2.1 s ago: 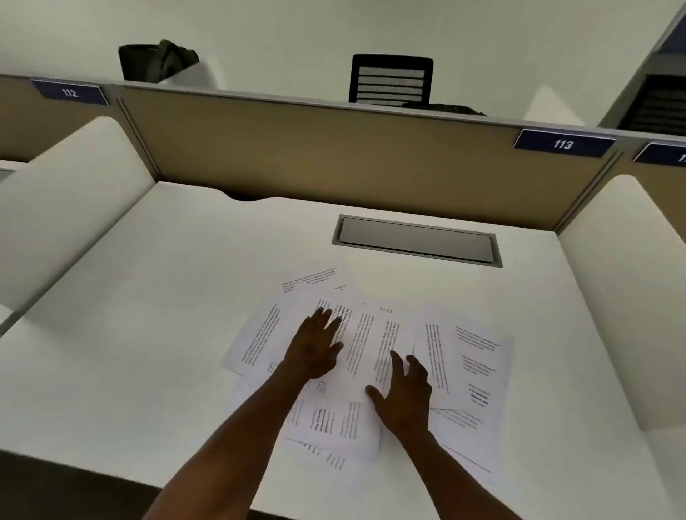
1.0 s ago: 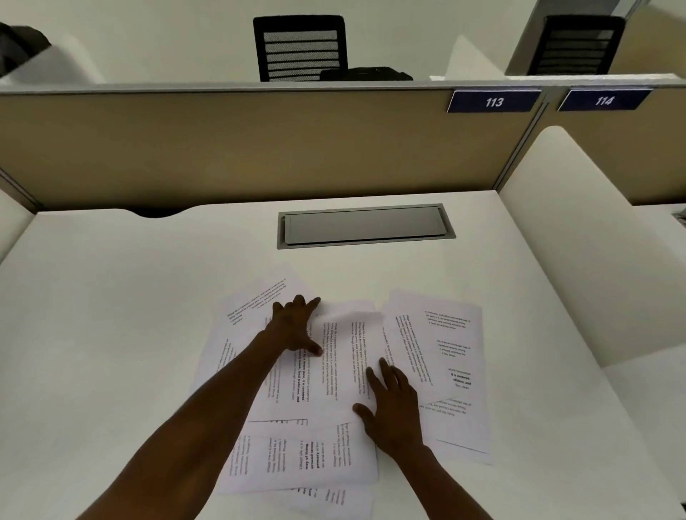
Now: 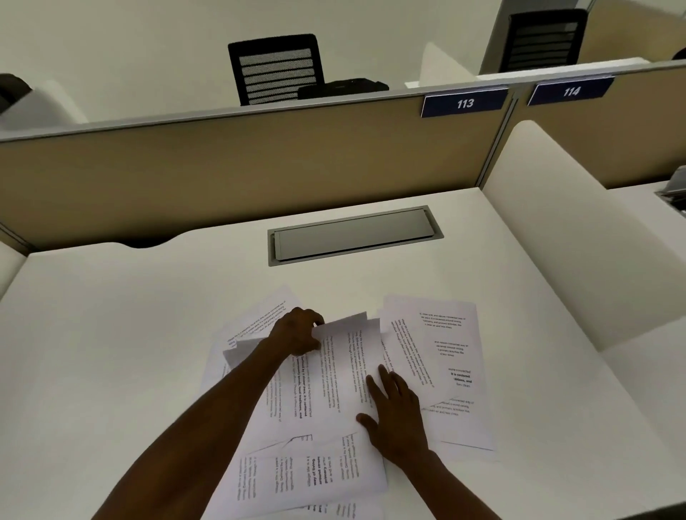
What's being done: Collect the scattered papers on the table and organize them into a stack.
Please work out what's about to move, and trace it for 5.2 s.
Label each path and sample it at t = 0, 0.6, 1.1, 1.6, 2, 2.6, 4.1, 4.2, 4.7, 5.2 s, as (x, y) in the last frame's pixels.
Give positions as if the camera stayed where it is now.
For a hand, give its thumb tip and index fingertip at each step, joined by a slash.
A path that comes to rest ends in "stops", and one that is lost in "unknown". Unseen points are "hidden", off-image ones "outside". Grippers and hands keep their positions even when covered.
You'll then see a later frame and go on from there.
stack of printed white papers: (311, 378) (306, 377) (400, 409) (378, 410) (376, 408) (341, 434) (391, 406) (393, 405) (393, 403) (439, 399)
left hand: (322, 346)/(319, 319) (282, 352)/(286, 334) (323, 345)/(314, 321) (322, 360)/(306, 310) (331, 361)/(313, 335) (324, 418)/(337, 393) (383, 346)/(355, 325) (385, 346)/(361, 330) (378, 370)/(384, 332) (409, 375)/(407, 342)
right hand: (358, 410)/(370, 372) (356, 394)/(360, 373) (421, 426)/(432, 405) (399, 425)/(411, 407) (384, 436)/(402, 412) (373, 457)/(376, 432) (418, 428)/(436, 413) (418, 428)/(437, 413) (419, 420)/(428, 401) (475, 400)/(471, 388)

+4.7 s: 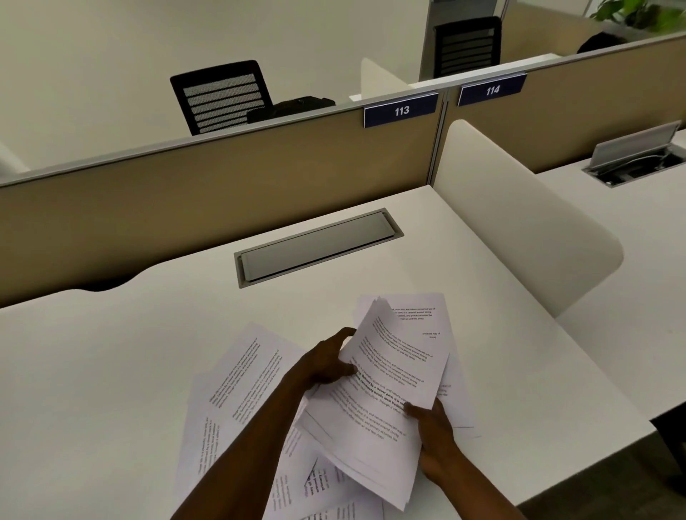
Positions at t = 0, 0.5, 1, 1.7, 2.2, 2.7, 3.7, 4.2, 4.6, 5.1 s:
stack of printed white papers: (377, 399) (417, 386) (453, 377) (430, 366) (436, 364) (436, 368) (312, 380) (286, 400) (282, 396) (261, 421)
left hand: (357, 369)/(358, 332) (385, 367)/(379, 337) (399, 353)/(386, 347) (413, 355)/(372, 331) (409, 339)/(367, 332) (413, 342)/(390, 337) (287, 409)/(273, 400) (263, 417)/(247, 426) (250, 418)/(228, 420) (251, 467)/(246, 457)
right hand: (402, 410)/(408, 390) (448, 379)/(445, 370) (476, 365)/(477, 344) (452, 358)/(468, 344) (458, 343)/(477, 335) (460, 353)/(468, 328) (328, 354)/(318, 331) (295, 367)/(288, 344) (289, 364)/(283, 351) (260, 378)/(248, 368)

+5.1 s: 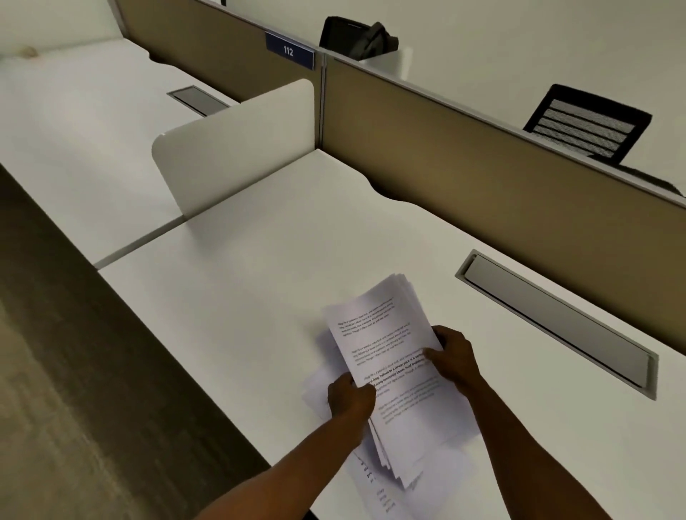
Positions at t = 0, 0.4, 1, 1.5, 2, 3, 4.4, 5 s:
stack of printed white papers: (399, 375) (393, 377) (398, 370) (405, 368) (420, 380) (408, 419) (403, 416) (421, 419)
left hand: (368, 391)/(371, 382) (374, 376)/(359, 370) (378, 356)/(362, 348) (373, 355)/(370, 345) (384, 357)/(374, 324) (389, 430)/(345, 415) (363, 396)/(355, 374) (400, 401)/(393, 362)
right hand: (425, 351)/(423, 335) (419, 356)/(419, 342) (413, 354)/(425, 342) (430, 353)/(430, 339) (434, 358)/(437, 345) (414, 380)/(418, 362) (427, 399)/(427, 381) (449, 405)/(453, 388)

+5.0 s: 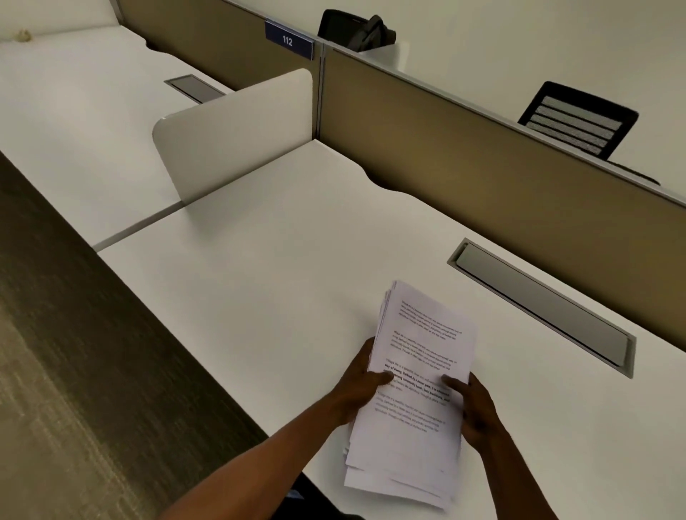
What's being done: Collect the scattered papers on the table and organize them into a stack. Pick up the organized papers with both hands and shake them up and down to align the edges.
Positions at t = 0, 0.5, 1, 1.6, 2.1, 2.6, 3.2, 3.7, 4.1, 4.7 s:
stack of printed white papers: (413, 391) (438, 392) (466, 393) (484, 350) (491, 363) (489, 363) (495, 361) (487, 370) (487, 371) (491, 361)

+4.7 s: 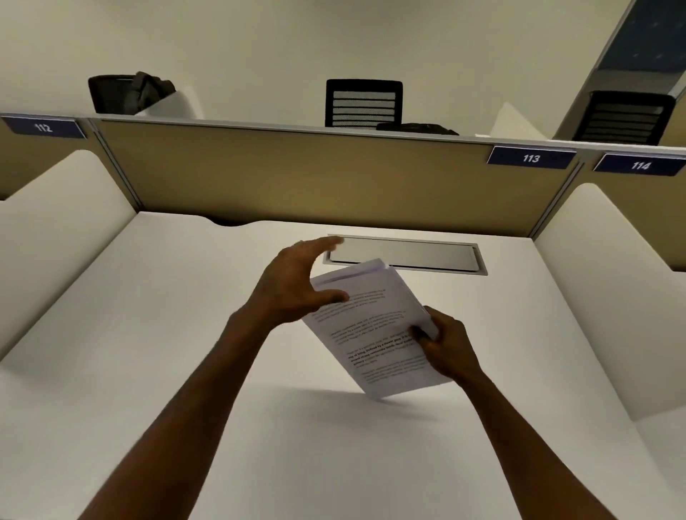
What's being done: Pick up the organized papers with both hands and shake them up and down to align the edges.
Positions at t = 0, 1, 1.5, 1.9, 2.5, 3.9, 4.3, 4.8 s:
stack of printed white papers: (375, 332) (352, 338) (352, 352) (357, 351) (361, 349) (351, 325) (353, 318) (350, 338)
left hand: (348, 295)/(338, 240) (296, 326)/(297, 316) (303, 352)/(300, 336) (312, 348)/(308, 332) (317, 348)/(311, 336) (313, 312)/(314, 302) (316, 313)/(315, 304) (318, 333)/(315, 323)
right hand: (413, 328)/(404, 315) (407, 340)/(406, 325) (396, 358)/(400, 346) (400, 357)/(405, 340) (398, 361)/(405, 344) (423, 323)/(414, 287) (376, 325)/(378, 309) (370, 345)/(373, 329)

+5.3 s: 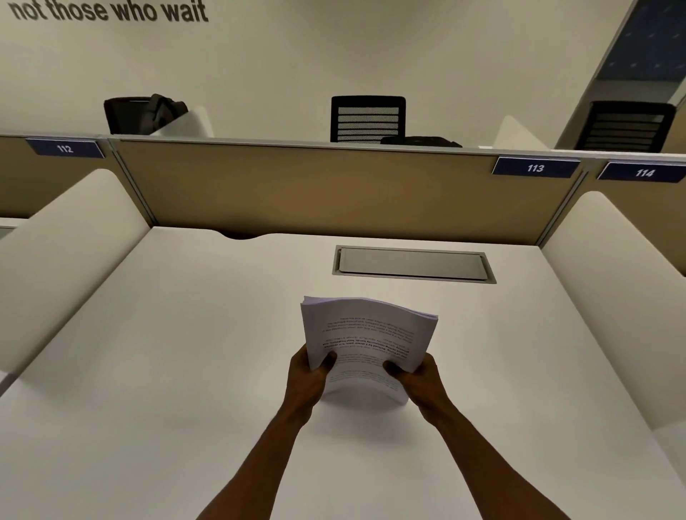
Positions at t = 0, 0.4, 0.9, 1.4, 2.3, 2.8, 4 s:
stack of printed white papers: (364, 352) (373, 343) (370, 330) (359, 343) (355, 351) (354, 352) (324, 330)
left hand: (337, 352)/(335, 341) (316, 319)/(280, 284) (330, 298)/(330, 302) (306, 328)/(310, 327) (303, 352)/(303, 345) (305, 358)/(305, 351) (285, 312)/(283, 298)
right hand: (384, 365)/(387, 347) (397, 350)/(397, 337) (394, 329)/(389, 318) (404, 344)/(405, 324) (393, 371)/(401, 352) (396, 368)/(401, 353) (352, 297)/(349, 284)

